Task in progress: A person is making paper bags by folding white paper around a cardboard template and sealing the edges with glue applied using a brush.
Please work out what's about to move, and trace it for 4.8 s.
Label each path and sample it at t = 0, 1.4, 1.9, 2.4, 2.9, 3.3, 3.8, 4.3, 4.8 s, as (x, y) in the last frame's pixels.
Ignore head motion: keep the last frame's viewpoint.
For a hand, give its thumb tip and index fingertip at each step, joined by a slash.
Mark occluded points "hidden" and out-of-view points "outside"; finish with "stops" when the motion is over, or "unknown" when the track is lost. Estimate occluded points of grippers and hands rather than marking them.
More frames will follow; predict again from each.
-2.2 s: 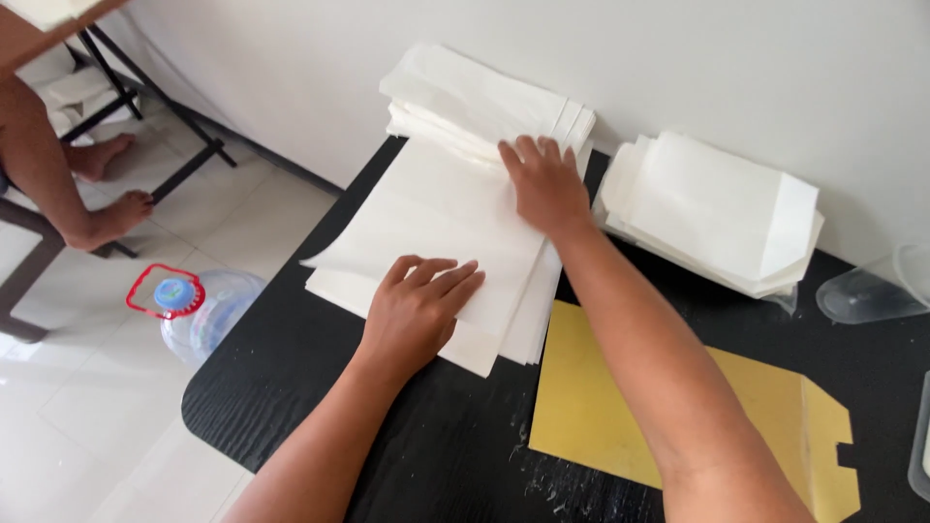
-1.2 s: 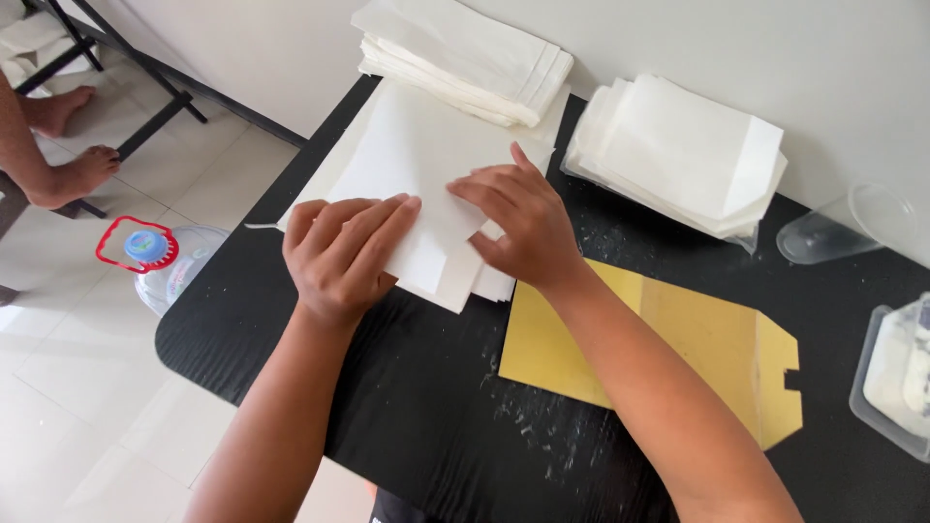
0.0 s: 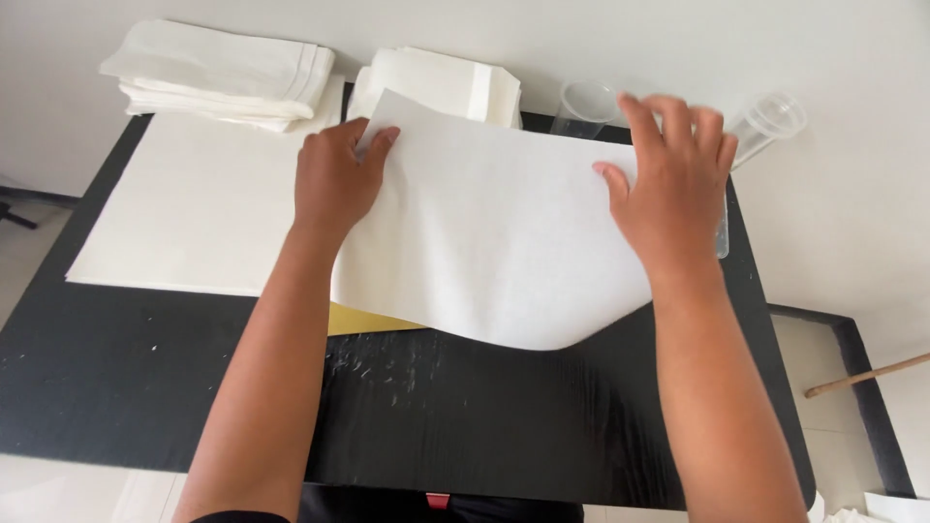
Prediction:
white paper sheet: (501, 225) (518, 271) (490, 250) (485, 266) (484, 261) (485, 253) (488, 244) (484, 238) (482, 237)
yellow cardboard template: (371, 320) (425, 274) (365, 226) (257, 127) (470, 198) (489, 267) (485, 293) (493, 302) (492, 312)
left hand: (388, 133)/(343, 163) (439, 259)/(435, 215) (356, 201)/(339, 195) (173, 92)/(176, 118) (433, 209)/(422, 166) (484, 275)/(477, 222) (463, 255)/(446, 216) (459, 278)/(445, 189) (463, 244)/(453, 195)
right hand: (600, 167)/(624, 101) (582, 230)/(567, 217) (583, 228)/(566, 220) (546, 243)/(557, 214) (549, 241)/(559, 214) (547, 237)/(557, 209) (553, 235)/(563, 207) (554, 228)/(557, 202) (554, 228)/(556, 203)

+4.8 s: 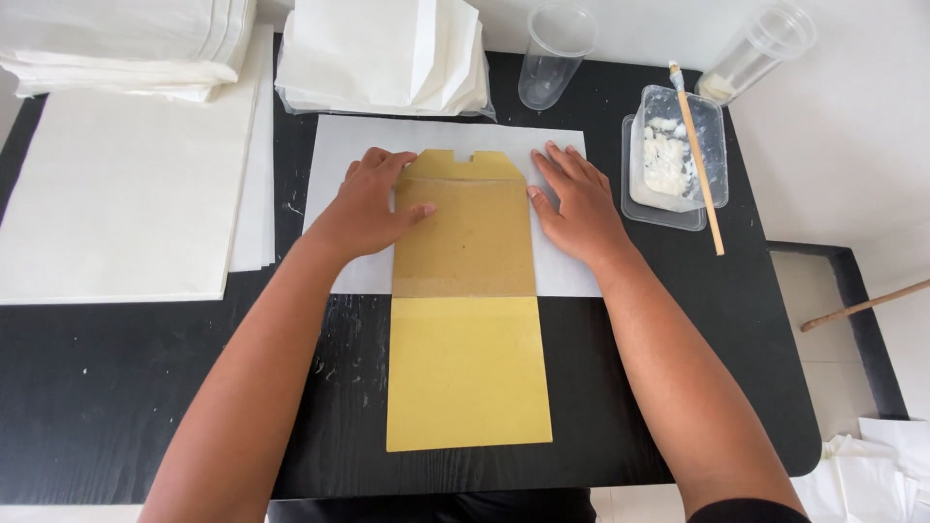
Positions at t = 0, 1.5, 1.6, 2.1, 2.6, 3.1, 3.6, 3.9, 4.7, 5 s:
left hand: (427, 216)/(411, 159) (408, 171)/(415, 169) (410, 171)/(415, 169) (410, 172)/(413, 171) (436, 193)/(420, 139) (479, 227)/(463, 178) (478, 226)/(465, 177) (477, 225)/(464, 179) (467, 228)/(461, 180) (452, 217)/(454, 177)
right hand: (530, 187)/(532, 157) (533, 184)/(529, 156) (532, 185)/(530, 156) (531, 186)/(530, 157) (531, 185)/(530, 155) (539, 184)/(554, 151) (541, 175)/(568, 127) (580, 182)/(621, 112) (578, 187)/(586, 203) (516, 179)/(522, 198)

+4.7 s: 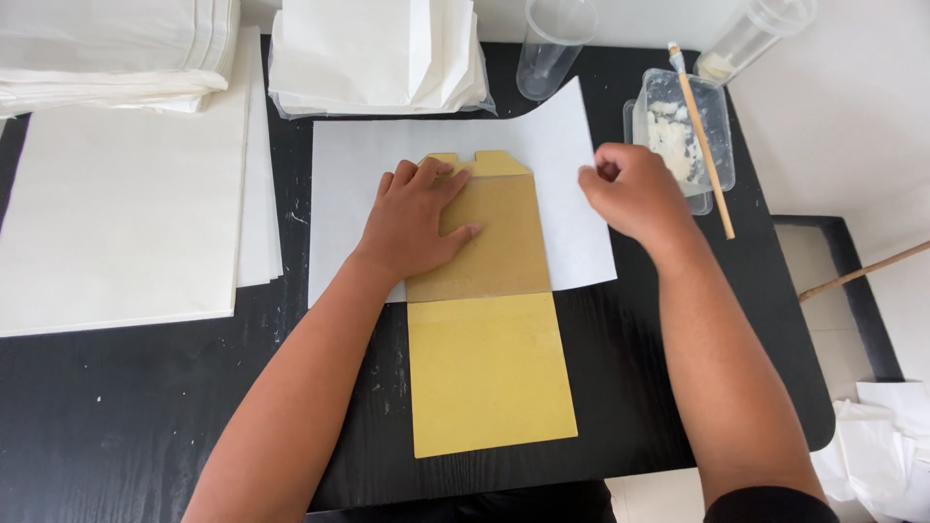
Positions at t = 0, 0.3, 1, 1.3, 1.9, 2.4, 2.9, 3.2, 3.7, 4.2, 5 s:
left hand: (475, 228)/(466, 179) (461, 218)/(459, 177) (467, 223)/(467, 171) (485, 239)/(470, 179) (484, 240)/(471, 175) (486, 247)/(473, 180) (495, 253)/(530, 214) (533, 207)/(543, 170) (536, 208)/(534, 163) (544, 188)/(534, 137) (541, 191)/(535, 136)
right hand: (586, 179)/(594, 195) (524, 176)/(531, 194) (482, 197)/(491, 214) (517, 197)/(500, 183) (526, 292)/(537, 203) (528, 296)/(530, 218) (530, 306)/(534, 231) stops

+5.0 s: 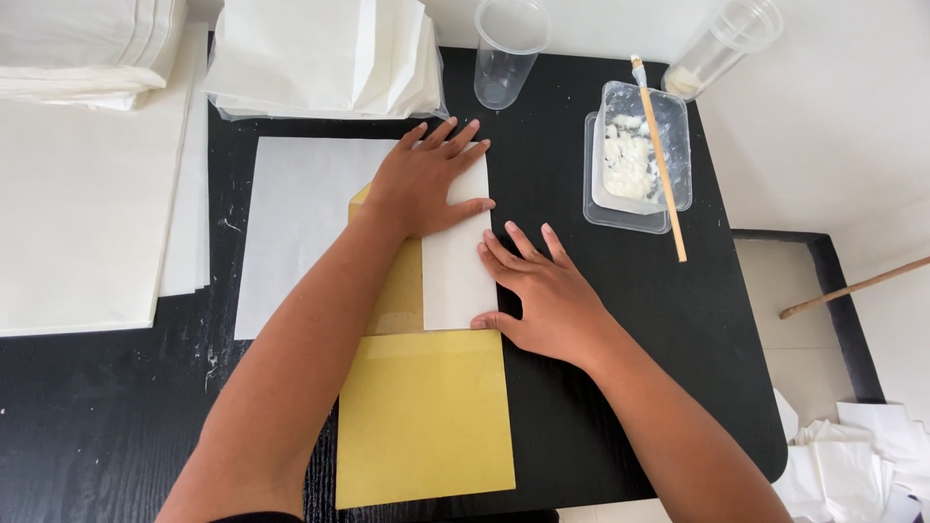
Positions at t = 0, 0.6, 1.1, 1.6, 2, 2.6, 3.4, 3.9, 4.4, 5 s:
left hand: (489, 206)/(486, 148) (418, 326)/(429, 248) (424, 344)/(440, 282) (423, 313)/(417, 253) (301, 227)/(265, 183) (299, 228)/(281, 185) (273, 214)/(274, 211) (295, 199)/(303, 206) (287, 209)/(274, 191) (342, 180)/(347, 179)
right hand: (471, 325)/(481, 251) (478, 302)/(477, 253) (464, 203)/(471, 161) (417, 217)/(414, 170) (413, 219)/(415, 168) (411, 222)/(414, 171) (402, 224)/(408, 172) (411, 213)/(414, 167) (422, 203)/(428, 163) (427, 198)/(426, 168)

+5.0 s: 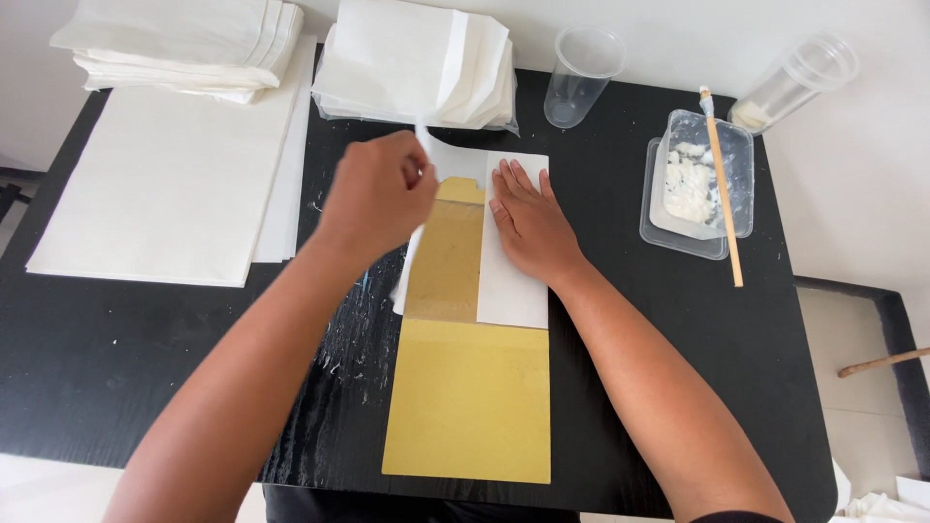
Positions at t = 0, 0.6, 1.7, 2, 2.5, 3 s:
white paper sheet: (474, 232) (484, 234) (482, 231) (482, 231) (496, 237) (496, 236)
left hand: (424, 172)/(427, 172) (502, 226)/(496, 224) (492, 269)/(489, 211) (494, 270)/(491, 212) (496, 265)/(499, 220) (495, 278)/(499, 225)
right hand: (491, 200)/(491, 174) (542, 174)/(514, 154) (516, 190)/(500, 156) (536, 191)/(503, 181) (516, 200)/(507, 183) (525, 200)/(519, 175)

